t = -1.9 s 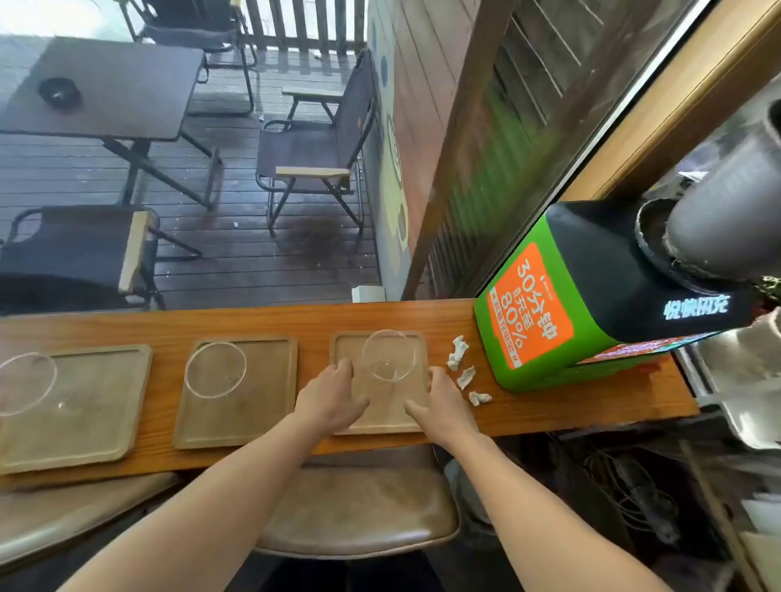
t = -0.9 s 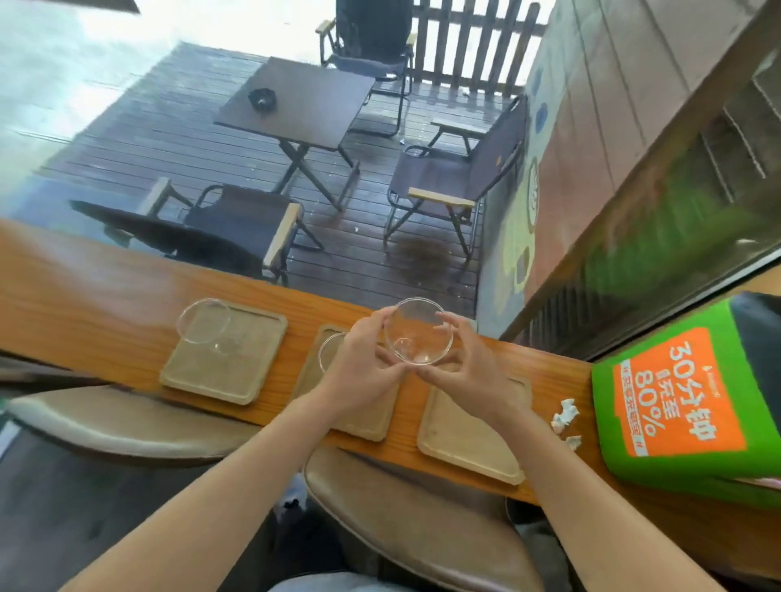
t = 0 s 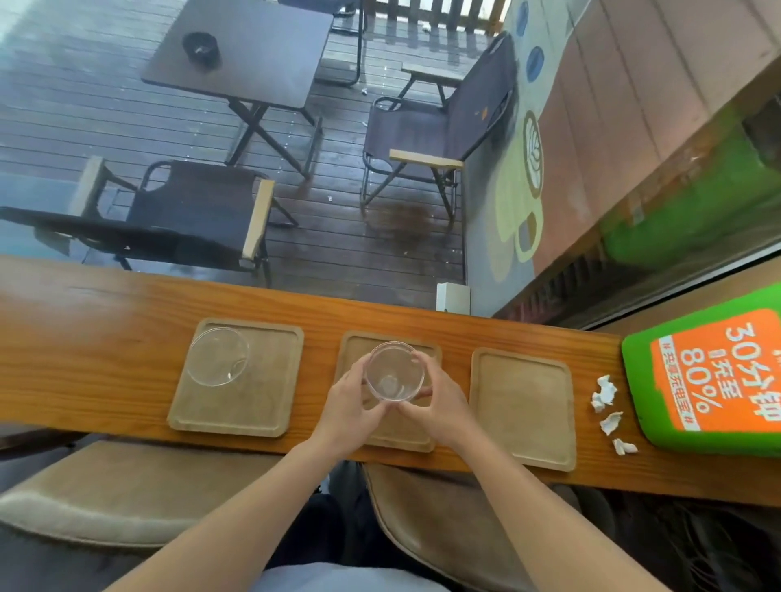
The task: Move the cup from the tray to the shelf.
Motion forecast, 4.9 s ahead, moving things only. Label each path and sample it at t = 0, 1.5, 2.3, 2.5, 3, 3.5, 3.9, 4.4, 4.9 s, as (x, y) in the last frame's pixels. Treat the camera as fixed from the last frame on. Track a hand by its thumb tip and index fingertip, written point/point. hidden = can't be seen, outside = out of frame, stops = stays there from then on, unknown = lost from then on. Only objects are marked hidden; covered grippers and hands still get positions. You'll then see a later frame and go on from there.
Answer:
clear plastic cup: (394, 372) (393, 380) (393, 380) (393, 380) (394, 376) (393, 376) (408, 363) (538, 428) outside
clear plastic cup: (393, 376) (392, 383) (392, 383) (392, 383) (393, 378) (392, 379) (407, 364) (530, 427) outside
clear plastic cup: (221, 358) (242, 340) (407, 353) (400, 365) (394, 374) (394, 374) (409, 360) (546, 422) outside
left hand: (399, 401)/(383, 352) (233, 369)/(224, 319) (392, 380)/(392, 322) (387, 390)/(387, 337) (391, 403)/(377, 344) (388, 402)/(386, 352) (406, 400)/(407, 348) (517, 471)/(537, 410) outside
right hand: (385, 399)/(404, 348) (234, 367)/(263, 324) (395, 383)/(434, 340) (387, 391)/(421, 350) (382, 398)/(415, 358) (393, 412)/(416, 359) (398, 394)/(420, 354) (498, 462)/(551, 414) outside

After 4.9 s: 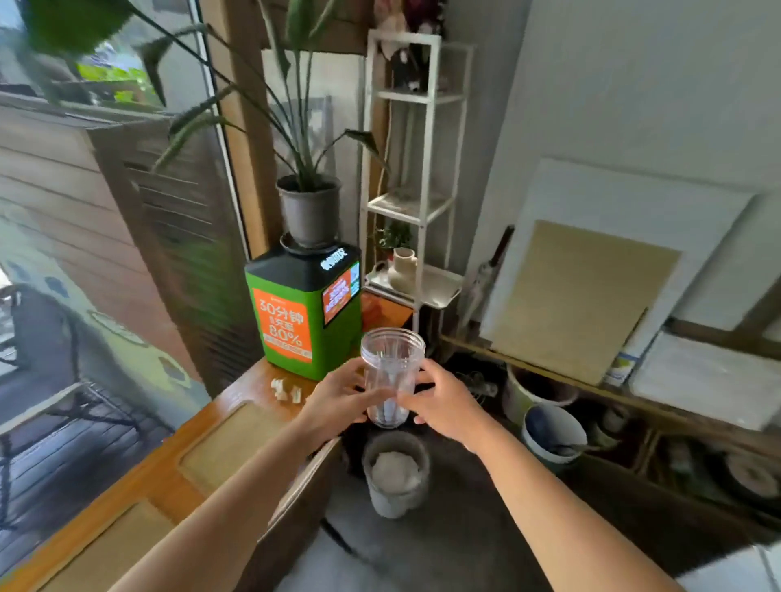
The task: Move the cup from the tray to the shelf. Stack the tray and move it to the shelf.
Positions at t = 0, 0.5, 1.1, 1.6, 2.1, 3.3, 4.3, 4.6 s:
clear plastic cup: (390, 376) (535, 351) (487, 266) (459, 262) (437, 273) hidden hidden hidden
clear plastic cup: (390, 383) (532, 358) (486, 271) (457, 265) (435, 276) hidden hidden hidden
clear plastic cup: (392, 366) (538, 342) (488, 260) (461, 260) (438, 271) hidden hidden hidden
left hand: (393, 390)/(386, 368) (544, 357)/(532, 341) (492, 274)/(482, 266) (468, 264)/(456, 262) (447, 279)/(436, 270) (458, 304)/(455, 304) (308, 425)/(304, 430) (224, 460)/(198, 471)
right hand: (389, 392)/(396, 365) (536, 361)/(537, 340) (488, 270)/(492, 256) (464, 265)/(464, 259) (444, 280)/(442, 270) (473, 292)/(469, 292) (335, 411)/(334, 412) (280, 423)/(273, 418)

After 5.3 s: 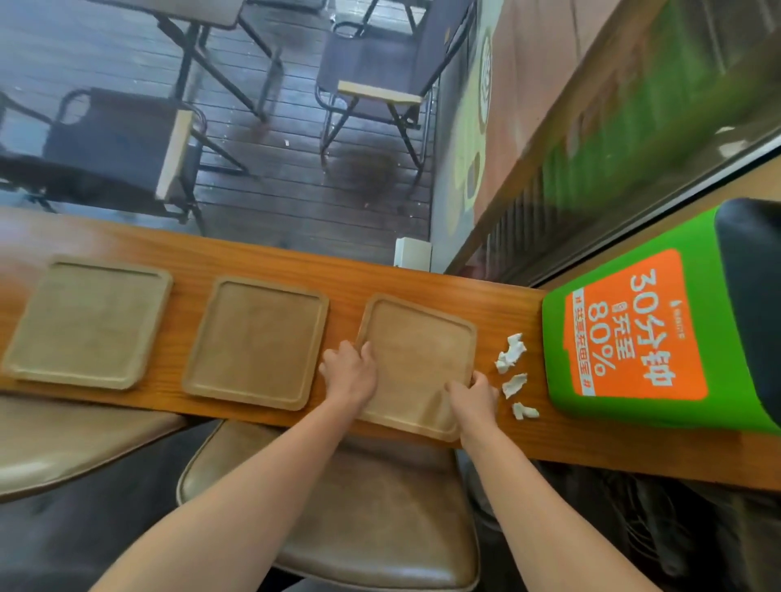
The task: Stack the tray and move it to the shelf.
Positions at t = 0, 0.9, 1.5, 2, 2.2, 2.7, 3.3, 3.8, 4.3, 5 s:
square wooden tray: (412, 366) (270, 341) (272, 347) (300, 346) (300, 346) (300, 346) (300, 346) (300, 346) hidden hidden
square wooden tray: (89, 323) (89, 323) (89, 323) (89, 323) (94, 324) (107, 327) (189, 321) (268, 344) stops
left hand: (365, 340)/(352, 350) (187, 327)/(196, 328) (195, 340)/(195, 326) (44, 301)/(56, 299) (17, 306)/(12, 301) (53, 313)/(37, 303) (136, 306)/(115, 283) (228, 339)/(201, 318) (219, 338)/(192, 316) (203, 333)/(204, 328)
right hand: (450, 379)/(469, 371) (291, 347)/(327, 339) (299, 355)/(329, 342) (140, 306)/(149, 300) (111, 317)/(151, 300) (120, 326)/(171, 310) (203, 329)/(259, 314) (295, 346)/(331, 331) (284, 344)/(320, 323) (293, 360)/(330, 342)

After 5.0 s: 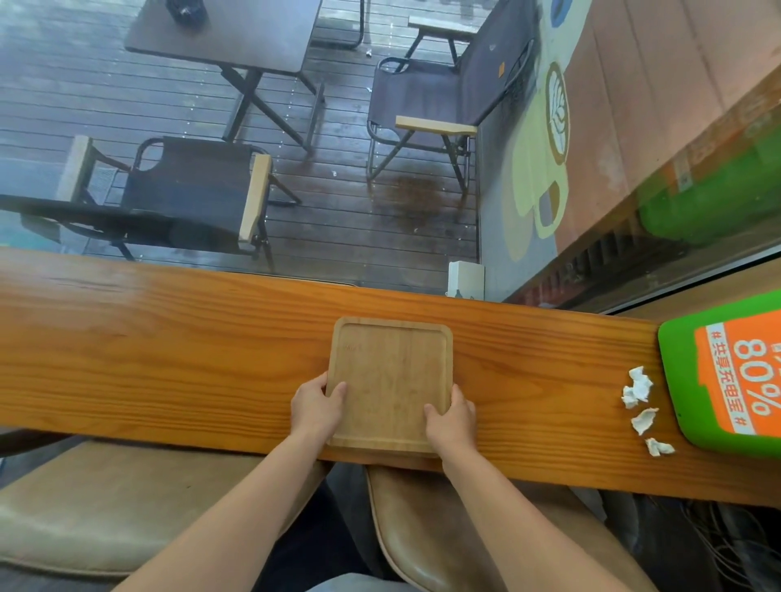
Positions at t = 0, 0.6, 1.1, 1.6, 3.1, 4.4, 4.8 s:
square wooden tray: (389, 386) (389, 389) (426, 341) (578, 437) outside outside outside
left hand: (344, 381)/(335, 373) (343, 361)/(344, 378) (370, 312)/(360, 323) (557, 375)/(540, 397) outside outside outside
right hand: (428, 403)/(456, 383) (429, 390)/(446, 399) (479, 361)/(481, 358) (718, 518)/(669, 499) outside outside outside

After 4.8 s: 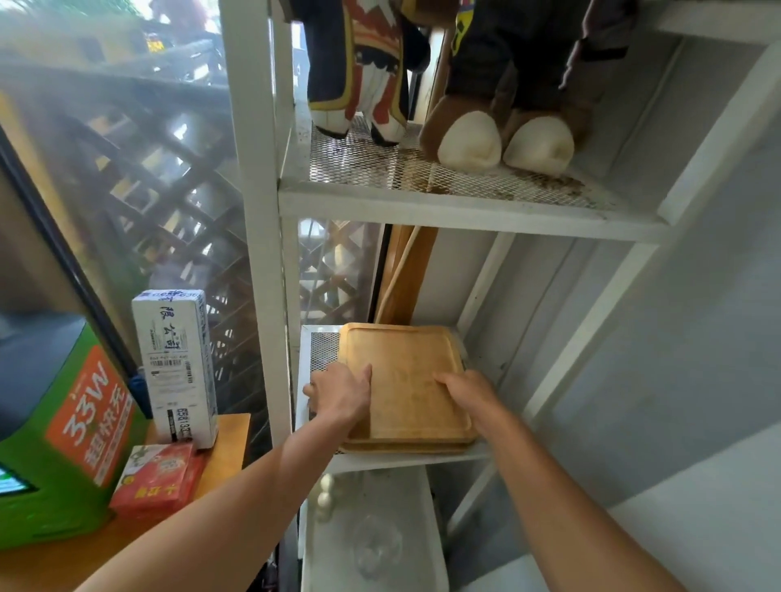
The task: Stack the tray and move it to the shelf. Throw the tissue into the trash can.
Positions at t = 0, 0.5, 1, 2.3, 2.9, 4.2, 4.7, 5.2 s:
left hand: (366, 362)/(347, 383) (365, 368)/(341, 374) (380, 442)/(369, 420) outside outside outside outside outside
right hand: (431, 371)/(445, 379) (431, 373)/(443, 377) (428, 445)/(447, 432) outside outside outside outside outside

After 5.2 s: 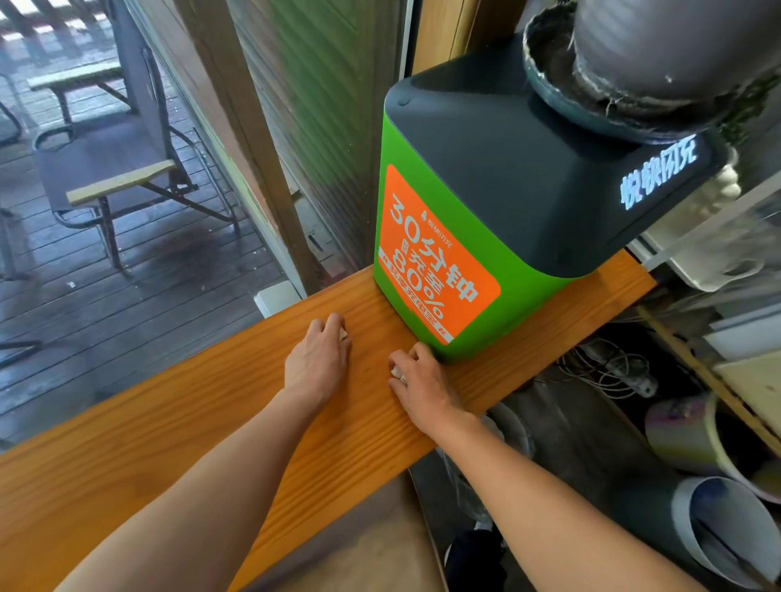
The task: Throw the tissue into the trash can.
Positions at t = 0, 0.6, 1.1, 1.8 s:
large crumpled white tissue: (343, 333) (400, 381) (456, 429) hidden
small crumpled white tissue: (398, 373) (416, 396) (525, 449) hidden
left hand: (350, 334)/(339, 321) (348, 372)/(341, 383) (468, 440)/(470, 432) (507, 443)/(510, 428)
right hand: (390, 375)/(392, 361) (417, 397)/(410, 387) (527, 461)/(515, 452) (538, 456)/(533, 446)

